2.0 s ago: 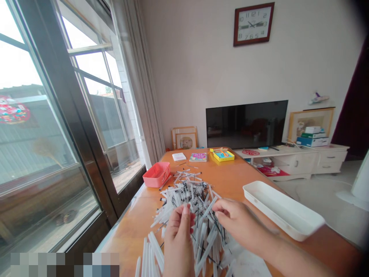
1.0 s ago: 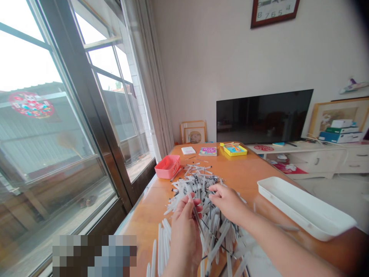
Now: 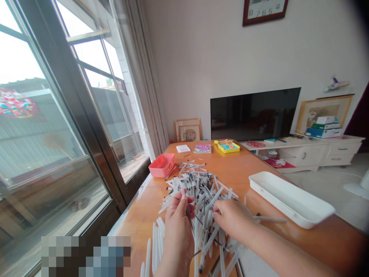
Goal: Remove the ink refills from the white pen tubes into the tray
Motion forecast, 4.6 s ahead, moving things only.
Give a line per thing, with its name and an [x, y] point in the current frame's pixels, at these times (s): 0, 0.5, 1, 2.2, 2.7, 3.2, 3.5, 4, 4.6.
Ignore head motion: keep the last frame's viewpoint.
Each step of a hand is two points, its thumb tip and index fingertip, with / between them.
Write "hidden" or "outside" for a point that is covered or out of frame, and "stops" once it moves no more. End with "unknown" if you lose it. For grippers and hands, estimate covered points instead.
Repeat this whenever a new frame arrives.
translucent white pen: [187, 206] [190, 196] [193, 197] [234, 214] [233, 216] [234, 215] [233, 216] [234, 217] [238, 220]
left hand: [188, 194]/[186, 192] [194, 196]/[192, 194] [197, 197]/[196, 195] [239, 221]/[241, 222] [236, 224]/[240, 225] [238, 225]/[242, 225] [238, 220]/[241, 222] [240, 223]/[243, 226] [242, 225]/[244, 229]
right hand: [217, 213]/[218, 217] [217, 217]/[217, 220] [220, 221]/[217, 223] [242, 207]/[237, 205] [241, 212]/[237, 206] [241, 212]/[236, 207] [240, 211]/[235, 210] [240, 212]/[235, 214] [242, 207]/[255, 226]

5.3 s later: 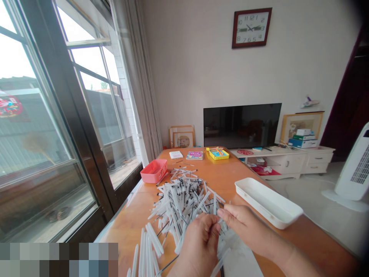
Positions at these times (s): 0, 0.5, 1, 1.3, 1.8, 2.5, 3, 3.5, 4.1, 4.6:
translucent white pen: [220, 221] [219, 220] [218, 219] [217, 219] [214, 216] [211, 210] [192, 218] [194, 218] [199, 215] [201, 215]
left hand: [220, 225]/[226, 229] [217, 223]/[225, 229] [218, 224]/[225, 227] [217, 224]/[223, 226] [215, 224]/[222, 225] [210, 216]/[213, 212] [189, 200]/[186, 200] [187, 201]/[183, 202] [184, 200]/[181, 203] [188, 202]/[185, 206]
right hand: [222, 210]/[234, 226] [222, 211]/[232, 226] [222, 210]/[231, 225] [219, 211]/[230, 225] [217, 210]/[229, 224] [219, 215]/[226, 229] [234, 247]/[223, 245] [231, 246]/[228, 243] [218, 231]/[215, 231] [215, 227]/[213, 228]

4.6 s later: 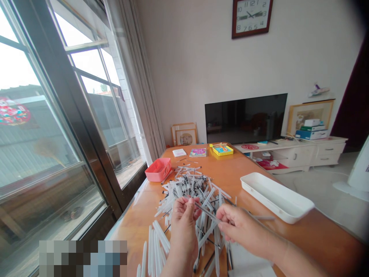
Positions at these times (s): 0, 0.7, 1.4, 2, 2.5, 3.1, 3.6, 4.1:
translucent white pen: [206, 212] [205, 208] [208, 209] [209, 210] [207, 210] [213, 198] stops
left hand: [192, 199]/[189, 203] [192, 197]/[189, 204] [196, 200]/[192, 205] [197, 200]/[192, 206] [198, 200]/[196, 207] [170, 171]/[169, 172] [162, 177]/[162, 175] [155, 180]/[158, 179]
right hand: [221, 223]/[219, 224] [220, 216]/[218, 219] [222, 215]/[219, 219] [220, 213]/[219, 218] [216, 214]/[216, 222] [220, 207]/[219, 217] unknown

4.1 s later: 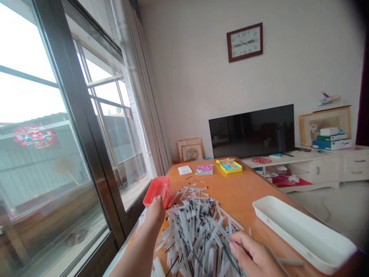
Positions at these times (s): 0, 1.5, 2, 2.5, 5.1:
pink plastic tray: [158, 191] [152, 208] [162, 207] stops
white notebook: [184, 170] [184, 170] [184, 170] [184, 170] [180, 185]
translucent white pen: [223, 232] [228, 224] hidden hidden hidden
white pen with black tip: hidden hidden [168, 196] hidden [171, 175]
left hand: [159, 205]/[162, 203] [150, 226]/[153, 223] [177, 203]/[180, 205] unknown
right hand: [232, 246]/[232, 257] [238, 247]/[234, 239] unknown

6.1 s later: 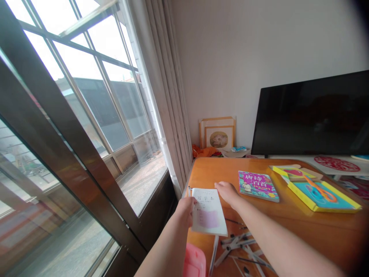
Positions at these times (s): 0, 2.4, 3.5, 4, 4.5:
white pen with black tip: [189, 192] [204, 202] stops

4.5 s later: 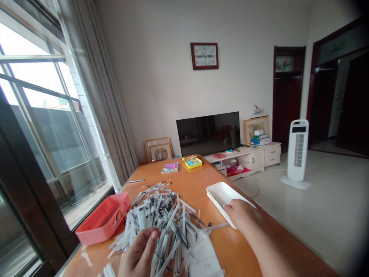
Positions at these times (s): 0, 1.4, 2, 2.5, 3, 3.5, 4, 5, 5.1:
long white tray: [227, 201] [230, 208] stops
thin black ink refill: hidden [181, 241] [194, 212] [193, 219] [190, 219] [183, 226] [182, 229] hidden hidden
white pen tube: hidden hidden hidden [149, 234] [165, 235] [167, 235] [174, 235] [150, 233] [142, 230]
left hand: [161, 235]/[160, 236] [153, 256]/[159, 254] [164, 265]/[167, 266] [154, 237]/[152, 232] [155, 240]/[150, 242] [160, 241]/[154, 243] [166, 242]/[160, 250] [153, 242]/[153, 241] [144, 239]/[146, 238]
right hand: [227, 204]/[231, 213] [190, 242]/[194, 248] [202, 230]/[203, 235] [191, 223]/[189, 229] [189, 221]/[189, 220] [185, 226]/[183, 225] [191, 220]/[184, 221] [180, 224]/[179, 218] [180, 224]/[179, 221]

